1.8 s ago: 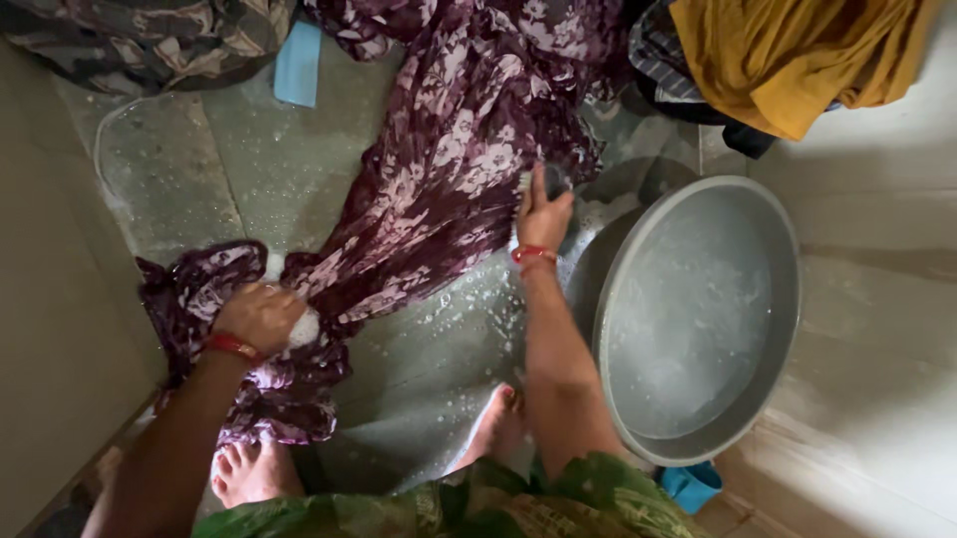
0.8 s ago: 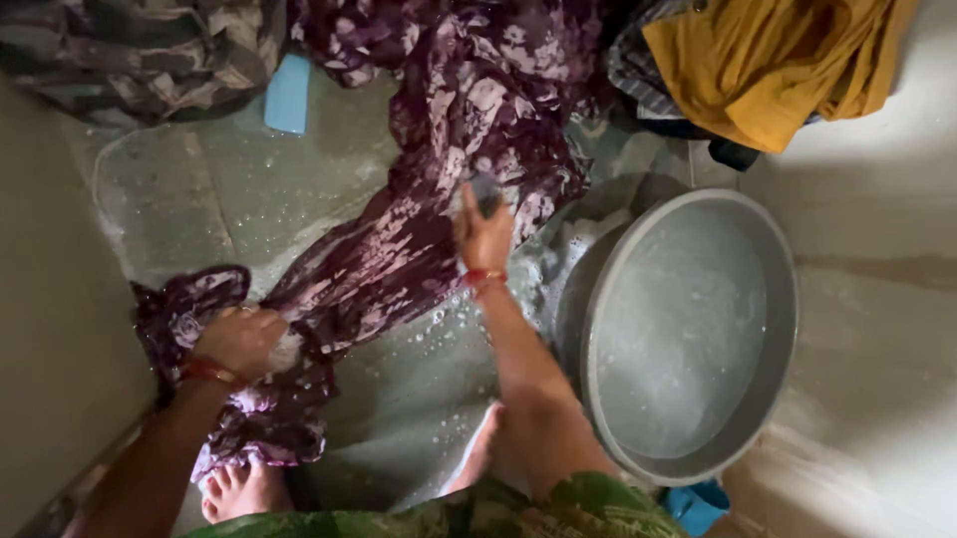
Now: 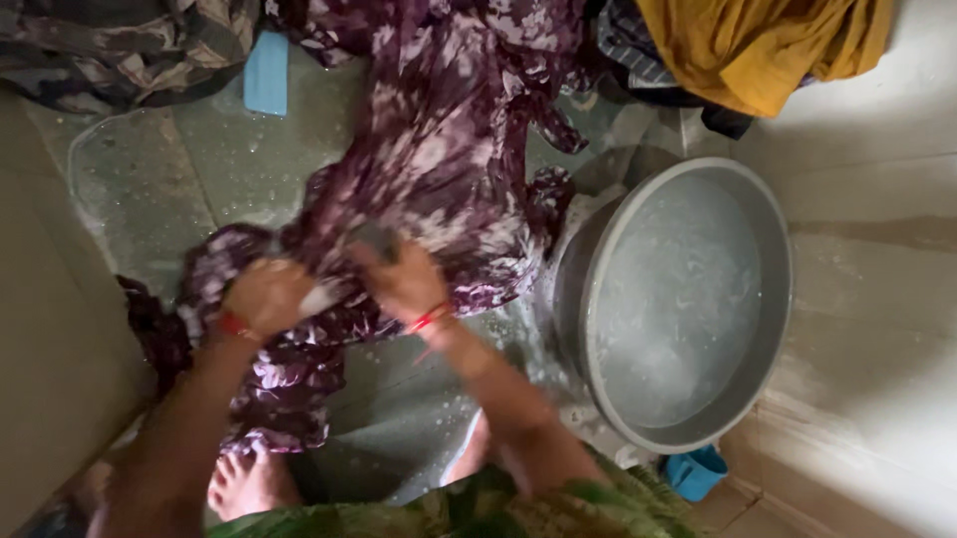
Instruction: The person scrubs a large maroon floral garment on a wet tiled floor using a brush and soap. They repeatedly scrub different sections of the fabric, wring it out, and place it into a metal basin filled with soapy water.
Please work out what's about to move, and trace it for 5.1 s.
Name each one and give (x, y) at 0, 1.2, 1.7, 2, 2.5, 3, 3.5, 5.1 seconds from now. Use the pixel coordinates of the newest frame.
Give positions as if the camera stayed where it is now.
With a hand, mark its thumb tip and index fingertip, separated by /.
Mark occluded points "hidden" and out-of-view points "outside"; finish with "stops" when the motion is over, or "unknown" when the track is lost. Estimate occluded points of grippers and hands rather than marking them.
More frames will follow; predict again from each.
maroon floral garment: (419, 194) (402, 202) (399, 205) (404, 204) (424, 198) (389, 185) (385, 185) (399, 217)
scrub brush: (374, 242) (512, 180) (455, 140) (328, 280) (534, 236) (514, 188) (503, 206) (464, 163)
left hand: (315, 298)/(309, 289) (295, 301)/(292, 295) (307, 307)/(293, 295) (308, 304)/(296, 291) (424, 329)/(433, 279) (298, 283)/(289, 263) (423, 278)/(424, 271) (312, 329)/(299, 323)
right hand: (415, 241)/(420, 230) (482, 183)/(495, 163) (431, 154)/(438, 125) (339, 293)/(346, 264) (515, 246)/(531, 221) (492, 196)/(509, 175) (481, 205)/(494, 178) (430, 189)/(429, 179)

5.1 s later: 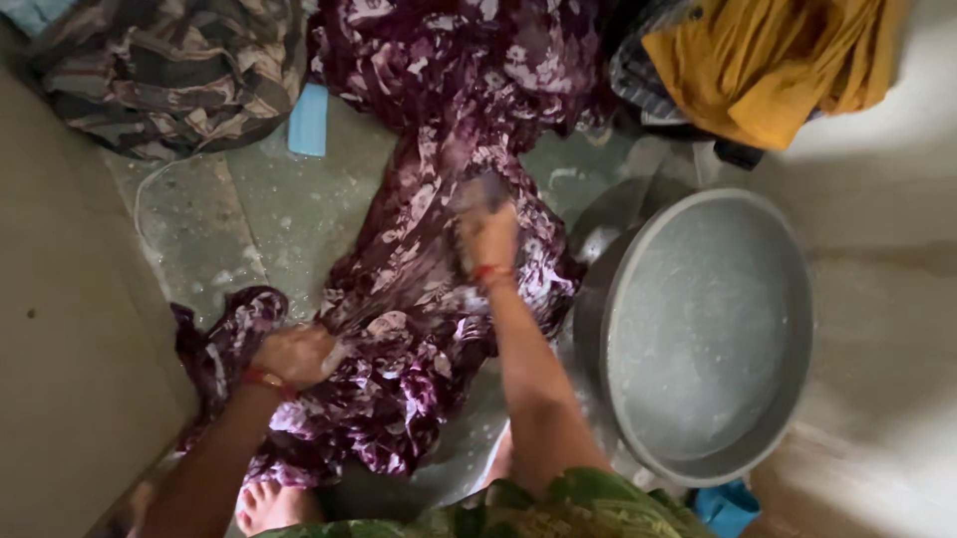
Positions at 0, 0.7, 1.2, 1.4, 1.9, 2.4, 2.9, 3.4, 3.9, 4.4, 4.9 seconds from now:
maroon floral garment: (419, 247) (438, 244) (443, 239) (426, 232) (433, 253) (399, 272) (422, 284) (427, 257) (423, 265) (394, 300) (433, 278)
scrub brush: (481, 196) (354, 290) (543, 249) (458, 253) (521, 265) (525, 213) (493, 228) (375, 279) (333, 284) (405, 245) (503, 282)
left hand: (335, 354)/(323, 349) (332, 358)/(322, 343) (438, 311)/(449, 272) (434, 282)/(417, 271) (419, 272)/(413, 232) (305, 316)/(287, 305) (431, 274)/(431, 244) (337, 355)/(351, 341) (338, 355)/(353, 343) (331, 360)/(343, 350) (459, 237)/(456, 192)
right hand: (449, 220)/(448, 211) (367, 284)/(369, 261) (528, 257)/(544, 230) (457, 252)/(468, 225) (503, 278)/(517, 251) (514, 215)/(538, 200) (471, 231)/(489, 208) (430, 235)/(444, 222) (344, 283)/(352, 265) (392, 253)/(381, 238) (487, 302)/(500, 269)

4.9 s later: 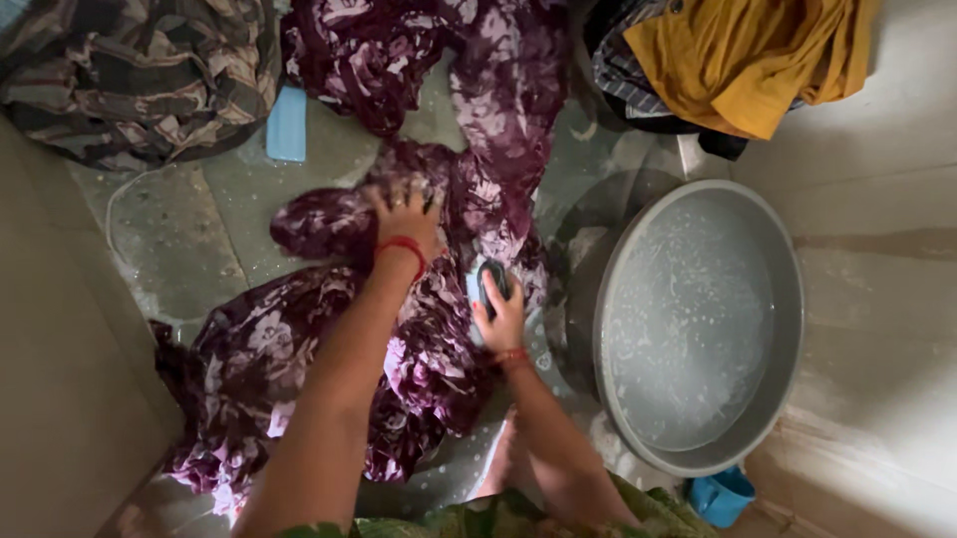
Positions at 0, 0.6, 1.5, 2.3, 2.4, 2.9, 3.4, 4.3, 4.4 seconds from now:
maroon floral garment: (419, 284) (381, 268) (402, 275) (381, 274) (358, 277) (379, 278) (360, 259) (334, 243) (334, 240)
scrub brush: (490, 284) (521, 217) (521, 214) (461, 200) (384, 284) (478, 213) (432, 186) (532, 270) (531, 270)
left hand: (443, 240)/(438, 195) (305, 242)/(292, 235) (410, 278)/(400, 228) (375, 351)/(372, 322) (373, 363)/(376, 328) (370, 360)/(367, 337) (419, 332)/(404, 292) (471, 370)/(475, 309) (478, 352)/(463, 338)
right hand: (475, 304)/(486, 271) (497, 234)/(511, 201) (503, 232)/(514, 201) (438, 220)/(463, 187) (456, 211)/(476, 192) (463, 223)/(457, 200) (424, 205)/(423, 171) (508, 279)/(532, 254) (508, 280)/(532, 254)

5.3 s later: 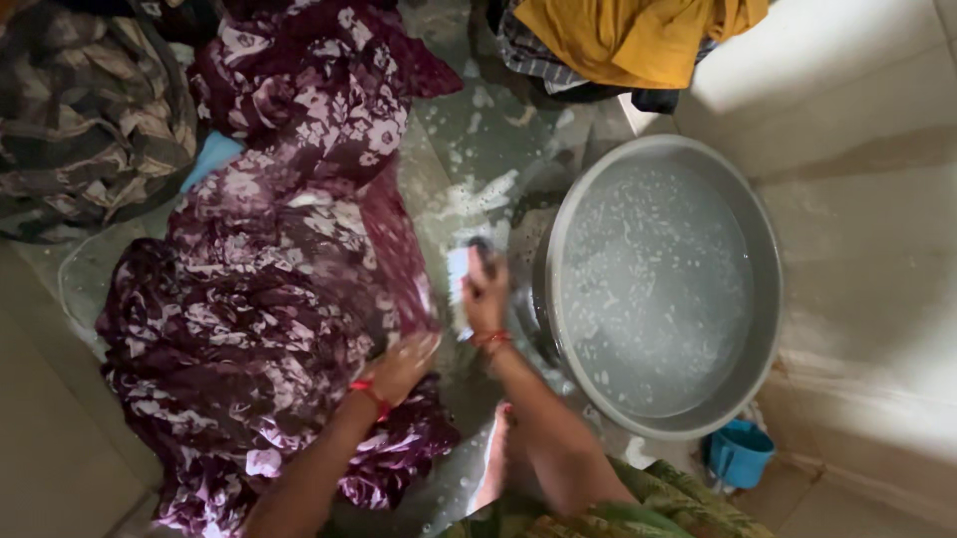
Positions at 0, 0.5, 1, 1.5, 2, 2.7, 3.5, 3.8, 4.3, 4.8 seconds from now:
scrub brush: (477, 259) (372, 313) (407, 244) (348, 307) (476, 251) (470, 224) (411, 194) (481, 258) (384, 218) (384, 242)
left hand: (427, 364)/(441, 344) (401, 402)/(422, 384) (399, 297)/(401, 297) (382, 396)/(374, 396) (376, 281)/(391, 266) (418, 292)/(425, 268) (395, 410)/(393, 398) (422, 275)/(422, 259) (420, 381)/(436, 370) (421, 398)/(424, 377)
right hand: (463, 275)/(475, 245) (412, 253)/(396, 235) (408, 258)/(405, 218) (370, 296)/(345, 269) (458, 275)/(460, 242) (455, 248)/(451, 217) (407, 224)/(396, 190) (461, 279)/(465, 248) (392, 250)/(375, 221) (388, 266)/(371, 242)

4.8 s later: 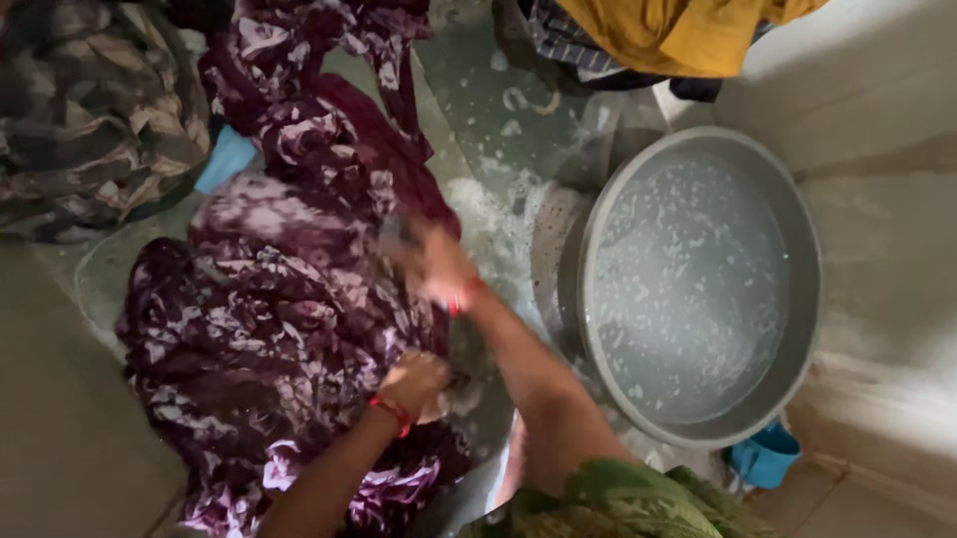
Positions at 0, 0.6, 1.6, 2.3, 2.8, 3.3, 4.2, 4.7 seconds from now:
maroon floral garment: (292, 284) (306, 285) (288, 270) (282, 294) (285, 302) (284, 290) (271, 337) (275, 329)
scrub brush: (399, 239) (422, 292) (479, 240) (398, 196) (414, 232) (470, 249) (429, 202) (427, 234)
left hand: (437, 397)/(439, 375) (441, 370)/(444, 354) (393, 293)/(383, 269) (427, 397)/(435, 384) (414, 405)/(416, 392) (435, 294)/(438, 281) (404, 395)/(405, 394) (404, 389)/(404, 389)
right hand: (403, 263)/(385, 239) (432, 304)/(417, 275) (470, 266)/(472, 232) (408, 235)/(391, 202) (420, 266)/(402, 234) (459, 275)/(449, 247) (432, 232)/(435, 199) (422, 264)/(416, 229)

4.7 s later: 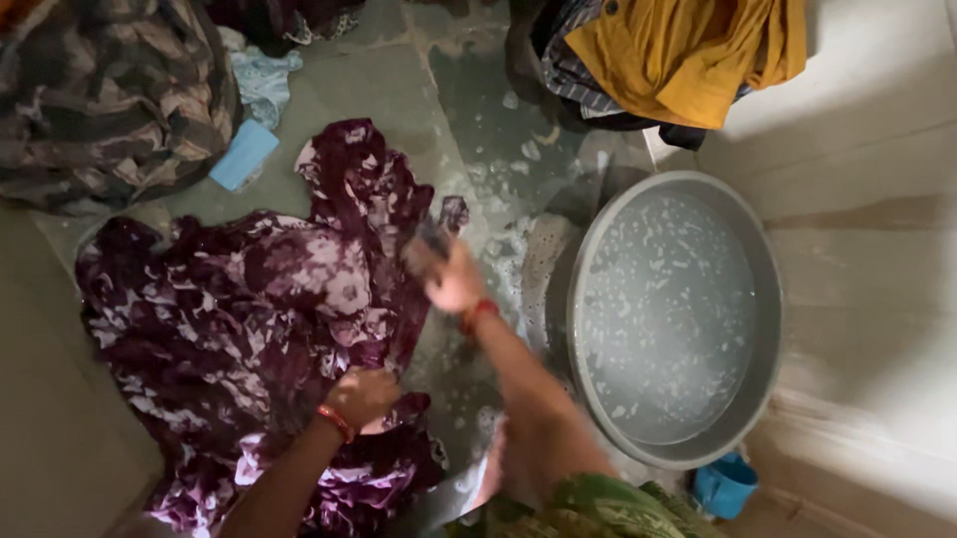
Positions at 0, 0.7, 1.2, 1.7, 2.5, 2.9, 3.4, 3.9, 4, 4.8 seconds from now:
maroon floral garment: (269, 329) (291, 336) (301, 358) (293, 354) (293, 345) (302, 337) (316, 338) (304, 351) (304, 345) (270, 361)
scrub brush: (429, 247) (452, 219) (411, 276) (508, 226) (429, 249) (531, 234) (521, 229) (520, 249) (533, 242) (502, 242)
left hand: (391, 397)/(392, 398) (363, 328)/(361, 293) (355, 383)/(362, 352) (405, 331)/(425, 310) (406, 285)/(400, 280) (404, 288)/(400, 255) (320, 296)/(306, 280) (320, 303)/(303, 287) (326, 304)/(304, 283) (418, 326)/(423, 297)
right hand: (421, 275)/(419, 241) (436, 248)/(447, 223) (451, 257)/(461, 232) (490, 245)/(495, 212) (440, 255)/(450, 220) (516, 243)/(531, 212) (500, 241)/(516, 209) (494, 261)/(511, 231) (516, 254)/(536, 226) (480, 257)/(493, 226)

